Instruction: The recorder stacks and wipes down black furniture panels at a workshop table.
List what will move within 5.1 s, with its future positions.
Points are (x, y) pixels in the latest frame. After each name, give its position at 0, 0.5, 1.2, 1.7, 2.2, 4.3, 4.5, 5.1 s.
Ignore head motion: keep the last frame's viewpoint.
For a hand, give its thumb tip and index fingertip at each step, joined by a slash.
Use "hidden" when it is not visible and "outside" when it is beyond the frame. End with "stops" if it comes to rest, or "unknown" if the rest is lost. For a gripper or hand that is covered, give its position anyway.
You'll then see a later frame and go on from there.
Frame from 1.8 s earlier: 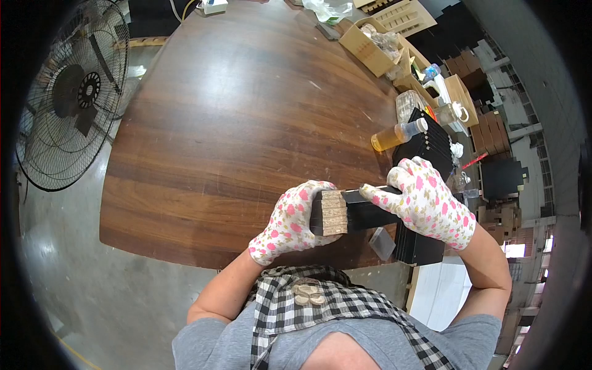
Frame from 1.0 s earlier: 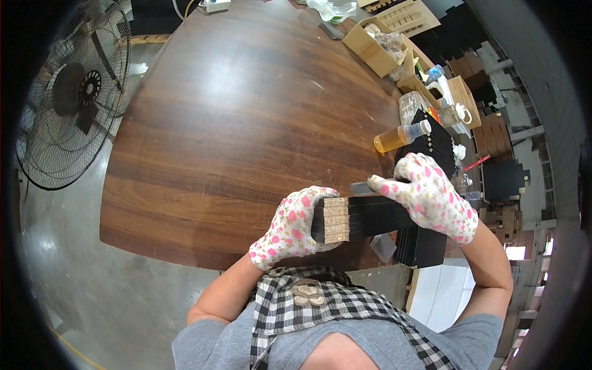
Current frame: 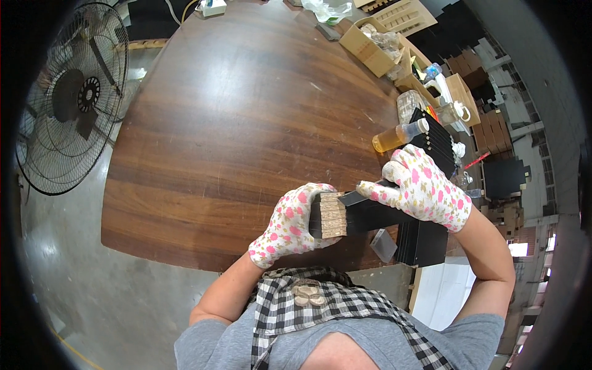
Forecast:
small stack of black panels: (365, 214) (369, 208) (368, 209) (365, 208) (358, 206) (355, 213) (342, 219) (310, 187)
thin metal scraper blade: (354, 197) (353, 190) (404, 184) (427, 180) (415, 176) (438, 192) (418, 184) (370, 168)
left hand: (339, 234)/(333, 191) (335, 235)/(328, 187) (331, 233)/(322, 192) (318, 235)/(316, 180) (314, 234)/(310, 183) (313, 251)/(285, 182) (303, 239)/(283, 191) (268, 148)/(265, 153)
right hand: (388, 191)/(361, 187) (383, 183)/(360, 175) (406, 159)/(392, 137) (427, 189)/(428, 175) (418, 191)/(419, 178) (434, 203)/(433, 196) (403, 198)/(397, 190) (370, 174)/(367, 170)

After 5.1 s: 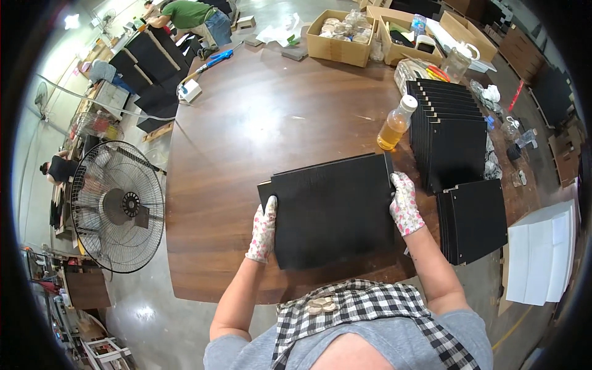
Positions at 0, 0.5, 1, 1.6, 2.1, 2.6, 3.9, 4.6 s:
small stack of black panels: (330, 212) (318, 183) (314, 180) (323, 176) stops
thin metal scraper blade: (389, 168) (365, 148) (367, 163) (448, 231) (524, 229) (497, 215) (520, 221) (460, 176)
left hand: (270, 197)/(278, 198) (264, 159)/(274, 172) (260, 163)/(248, 167) (347, 211)/(354, 206) (417, 227)/(417, 217) (443, 223)/(425, 213) (461, 232)/(437, 210) (460, 240)/(443, 210)
right hand: (392, 175)/(388, 172) (368, 148)/(367, 151) (370, 169)/(369, 166) (433, 239)/(436, 233) (517, 231)/(513, 228) (493, 228)/(492, 222) (517, 224)/(513, 221) (469, 181)/(461, 173)

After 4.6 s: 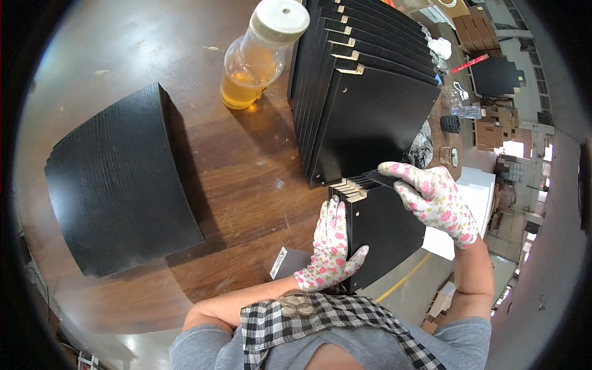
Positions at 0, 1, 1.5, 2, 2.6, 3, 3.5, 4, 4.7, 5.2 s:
stack of black panels with corner holes: (381, 229) (386, 228) (386, 225) (371, 220) (366, 215) (363, 216) (367, 220) (371, 223) (364, 228) (365, 224)
thin metal scraper blade: (384, 179) (443, 180) (438, 226) (415, 194) (420, 164) (442, 176) (441, 181) stops
left hand: (364, 248)/(341, 204) (363, 246)/(340, 201) (352, 228)/(329, 188) (337, 228)/(322, 208) (326, 228)/(313, 214) (322, 230)/(311, 216) (330, 227)/(319, 217) (343, 225)/(330, 215) (351, 217)/(330, 204) (362, 222)/(314, 206)
right hand: (397, 186)/(384, 168) (443, 192)/(439, 184) (435, 234)/(433, 227) (411, 201)/(407, 195) (418, 168)/(417, 165) (428, 181)/(430, 172) (395, 220)/(398, 200) (398, 227)/(401, 207) (386, 246)/(384, 224) (385, 242)/(385, 220)

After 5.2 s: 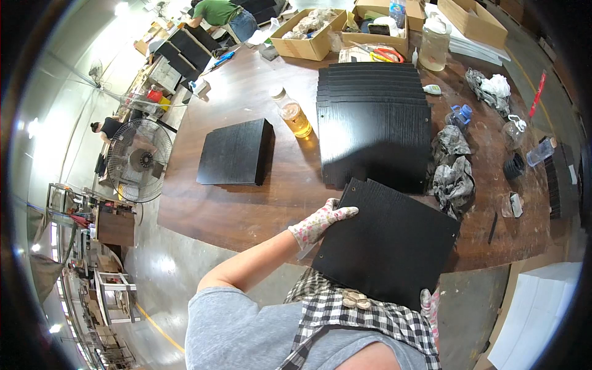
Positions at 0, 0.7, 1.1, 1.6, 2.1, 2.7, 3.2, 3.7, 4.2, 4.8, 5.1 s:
stack of black panels with corner holes: (387, 243) (393, 245) (391, 244) (384, 211) (377, 178) (370, 176) (372, 181) (372, 179) (371, 179) (374, 189) (366, 190)
left hand: (356, 210)/(342, 206) (360, 215)/(351, 193) (359, 221)/(363, 202) (316, 211)/(320, 167) (319, 216)/(301, 156) (330, 200)/(314, 158) (334, 206)/(320, 173) (332, 204)/(319, 174) (330, 204)/(321, 181) (335, 201)/(323, 178) (338, 197)/(316, 171)
right hand: (419, 290)/(435, 275) (410, 297)/(421, 280) (410, 294)/(420, 280) (415, 270)/(440, 228) (412, 230)/(416, 216) (406, 228)/(433, 183) (408, 218)/(428, 193) (413, 124)/(416, 111) (446, 138)/(446, 122) (421, 201)/(440, 196) (387, 219)/(410, 189)

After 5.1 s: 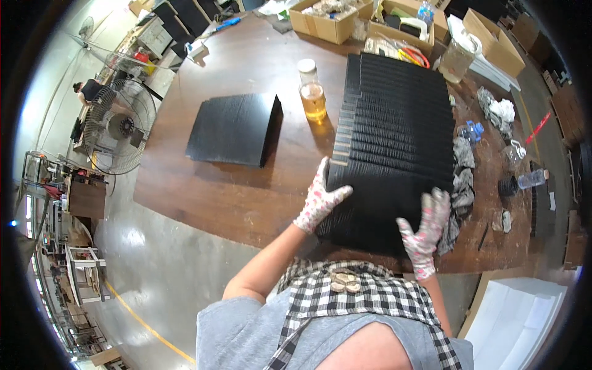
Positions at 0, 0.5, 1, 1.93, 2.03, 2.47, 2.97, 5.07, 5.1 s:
gray sanding sponge: hidden (313, 242) (385, 218) (489, 194) (487, 195) (494, 209) stops
crumpled gray rag: (462, 185) (462, 185) (462, 185) (462, 185) (462, 185) (458, 178) (470, 194) stops
left hand: (350, 190)/(325, 159) (317, 254)/(313, 213) (373, 235)/(368, 174) (389, 208)/(408, 193) (387, 208)/(406, 193) (393, 207)/(409, 196) (397, 209)/(413, 196) (393, 214)/(410, 201) (391, 215)/(407, 202)
right hand: (399, 219)/(426, 194) (387, 220)/(407, 196) (392, 227)/(395, 205) (481, 199)/(491, 202) (478, 199)/(498, 200) (437, 185)/(439, 166) (546, 256)/(553, 255) (461, 234)/(461, 225) (429, 221)/(431, 205)

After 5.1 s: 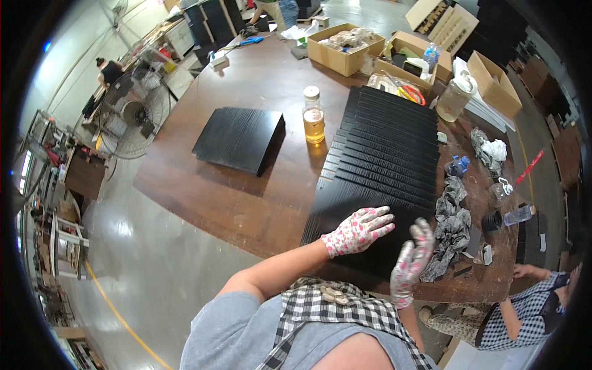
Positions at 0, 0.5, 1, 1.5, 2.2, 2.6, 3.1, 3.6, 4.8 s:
left hand: (374, 236)/(392, 225) (349, 217)/(348, 191) (338, 206)/(331, 175) (327, 205)/(329, 192) (323, 210)/(323, 188) (329, 200)/(332, 182) (334, 201)/(328, 181) (328, 204)/(322, 179) (221, 128)/(214, 131)
right hand: (409, 243)/(413, 228) (385, 238)/(394, 225) (403, 233)/(431, 227) (395, 235)/(408, 220) (405, 231)/(414, 211) (406, 227)/(420, 208) (415, 220)/(424, 212) (417, 224)/(430, 218) (420, 235)/(437, 232)

